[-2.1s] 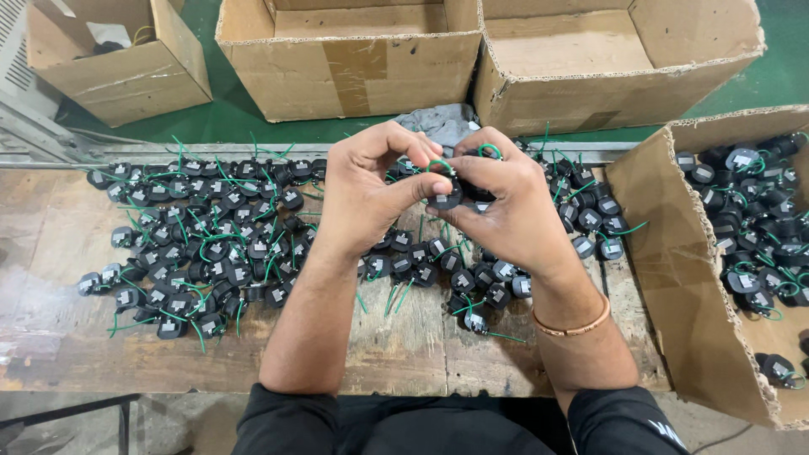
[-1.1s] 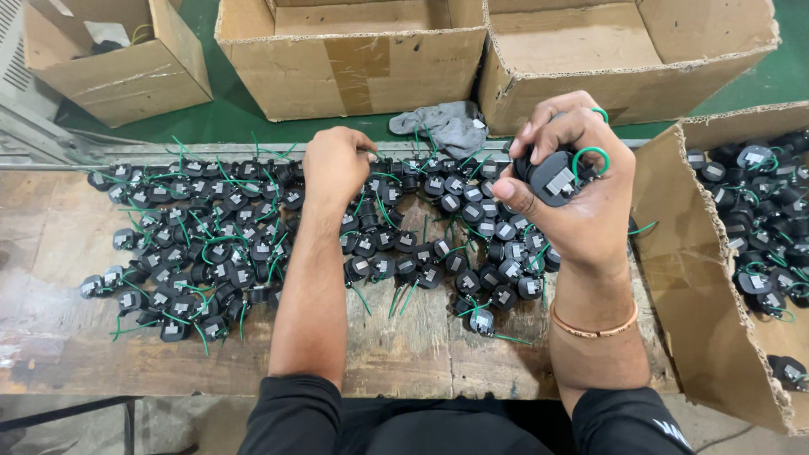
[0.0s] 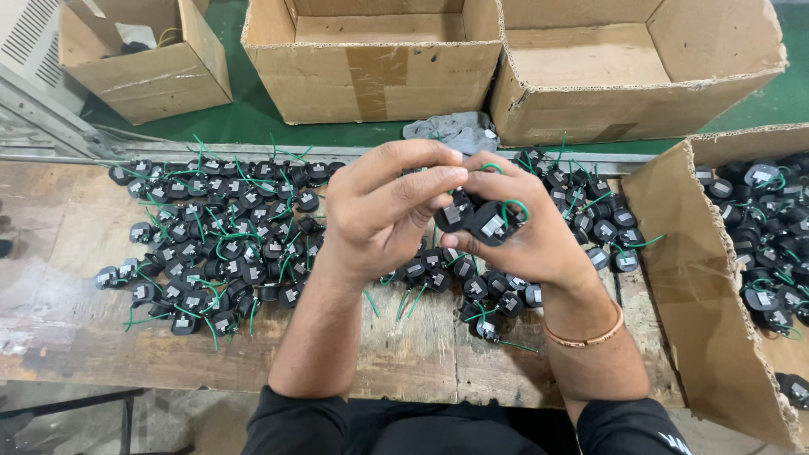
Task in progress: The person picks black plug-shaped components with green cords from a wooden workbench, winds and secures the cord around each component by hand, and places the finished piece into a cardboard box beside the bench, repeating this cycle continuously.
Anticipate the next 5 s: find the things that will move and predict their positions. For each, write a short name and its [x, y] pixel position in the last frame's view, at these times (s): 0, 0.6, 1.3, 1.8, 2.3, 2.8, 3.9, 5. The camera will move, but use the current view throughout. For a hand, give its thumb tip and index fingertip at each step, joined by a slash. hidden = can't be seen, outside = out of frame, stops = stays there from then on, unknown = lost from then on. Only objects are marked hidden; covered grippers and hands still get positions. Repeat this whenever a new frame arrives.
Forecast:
black plug component with green cord: [493, 222] [499, 224] [652, 188] [624, 160] [503, 188] [523, 195] [708, 155] hidden
black plug component with green cord: [454, 212] [463, 214] [615, 158] [604, 123] [472, 171] [508, 160] [718, 118] hidden
black plug component with green cord: hidden hidden hidden [441, 158] [439, 198] [458, 182] [662, 122] hidden
left hand: [450, 186]/[457, 170] [466, 204]/[427, 188] [388, 170]/[391, 156] [419, 144]/[414, 132] [416, 145]/[403, 131] [444, 168]/[432, 156] [420, 171]/[404, 145] [438, 155]/[429, 154]
right hand: [442, 249]/[447, 192] [453, 228]/[459, 188] [580, 187]/[614, 144] [585, 145]/[586, 108] [472, 204]/[446, 162] [460, 208]/[493, 144] [669, 150]/[711, 107] [636, 133]/[679, 58]

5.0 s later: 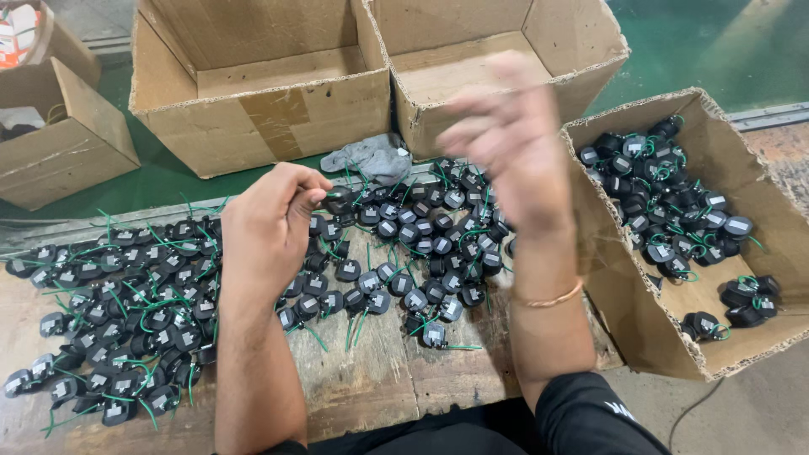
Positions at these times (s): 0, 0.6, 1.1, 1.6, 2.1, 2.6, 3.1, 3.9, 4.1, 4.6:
black plug component with green cord: [338, 200] [378, 210] [357, 230] [639, 114] hidden hidden hidden hidden hidden hidden
black plug component with green cord: hidden hidden hidden hidden hidden hidden [345, 238] [374, 192] [366, 208] [414, 163]
left hand: [320, 187]/[312, 188] [325, 222]/[322, 213] [344, 216]/[310, 205] [326, 187]/[310, 177] [349, 250]/[354, 232] [339, 241]/[336, 231] [352, 191]/[332, 183] [356, 206]/[348, 193] [368, 204]/[344, 194] [366, 240]/[355, 224]
right hand: [482, 137]/[501, 69] [361, 242]/[364, 204] [353, 242]/[353, 204] [671, 92]/[655, 76] [654, 100]/[685, 64] [566, 102]/[592, 61] [357, 274]/[343, 237] [373, 213]/[362, 167] [378, 220]/[351, 184] [397, 178]/[397, 154]

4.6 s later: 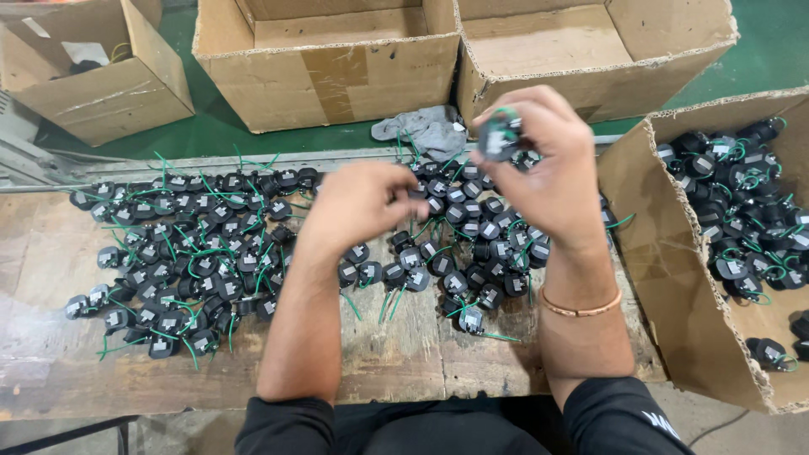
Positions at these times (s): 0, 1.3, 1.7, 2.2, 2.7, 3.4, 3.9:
black plug component with green cord: [499, 138] [481, 173] [493, 163] [536, 144] hidden hidden hidden
black plug component with green cord: hidden [449, 178] [456, 170] [563, 113] [513, 147] [455, 187] [467, 182]
black plug component with green cord: hidden hidden hidden hidden [417, 205] [427, 193] [437, 188]
left hand: [422, 215]/[412, 197] [452, 175]/[434, 165] [428, 162]/[412, 153] [437, 249]/[441, 245] [422, 165]/[422, 162] [433, 197]/[418, 160] [414, 185]/[421, 173]
right hand: [476, 152]/[483, 125] [454, 194]/[452, 161] [451, 193]/[459, 151] [537, 122]/[578, 51] [449, 247]/[428, 192] [423, 222]/[418, 180] [432, 223]/[434, 179]

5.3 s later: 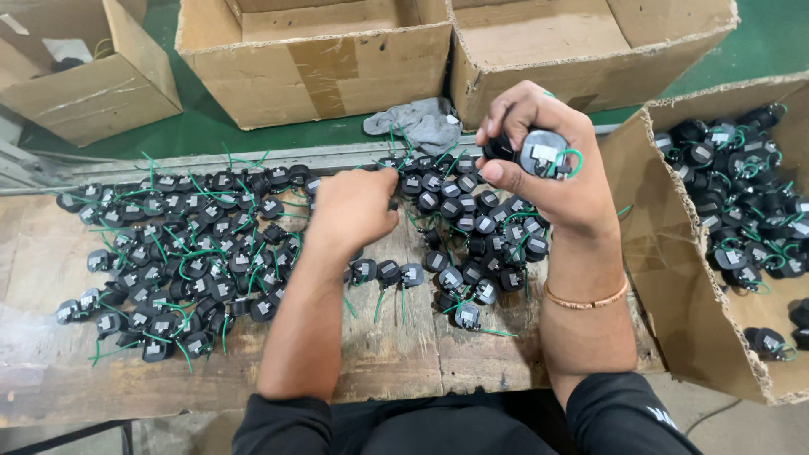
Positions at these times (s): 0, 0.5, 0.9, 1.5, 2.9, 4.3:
black plug component with green cord: [545, 153] [474, 167] [465, 206] [446, 210] hidden hidden
left hand: [389, 216]/[382, 195] [431, 186]/[457, 141] [416, 166]/[424, 148] [429, 190]/[396, 180] [390, 149]/[383, 131] [385, 151]/[398, 131]
right hand: [482, 174]/[517, 160] [427, 192]/[425, 155] [435, 251]/[416, 206] [411, 239]/[412, 200] outside [419, 210]/[416, 173]

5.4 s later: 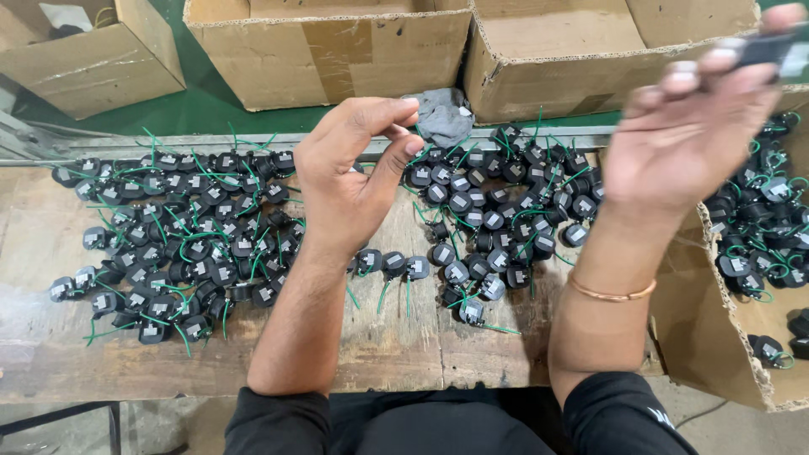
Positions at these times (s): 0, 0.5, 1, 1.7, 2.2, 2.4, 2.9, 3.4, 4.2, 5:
black plug component with green cord: hidden hidden hidden hidden [435, 184] [449, 184] [443, 179] [504, 142] [473, 191] [500, 167]
black plug component with green cord: hidden hidden hidden hidden hidden hidden hidden hidden [442, 194] [469, 177]
left hand: [422, 138]/[410, 102] [448, 150]/[445, 122] [437, 155]/[435, 123] [415, 144]/[414, 134] [428, 144]/[432, 134] [442, 164]/[440, 142] [445, 162]/[425, 153] [370, 172]/[356, 161] [439, 145]/[434, 125] [457, 168]/[422, 151]

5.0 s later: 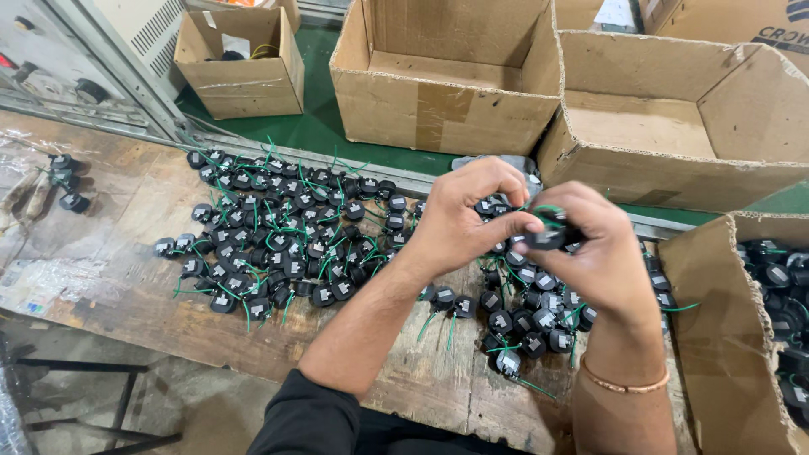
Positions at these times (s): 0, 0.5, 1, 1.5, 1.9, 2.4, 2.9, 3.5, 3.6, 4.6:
black plug component with green cord: hidden hidden hidden [508, 221] [536, 244] [545, 238] [577, 233] [531, 242] [533, 243] [643, 224]
left hand: [538, 224]/[511, 204] [425, 240]/[425, 209] [440, 220]/[436, 200] [488, 222]/[511, 221] [525, 220]/[526, 168] [546, 234]/[525, 219] [458, 205]/[454, 174] [519, 239]/[519, 222] [522, 249]/[515, 230] [484, 238]/[481, 217]

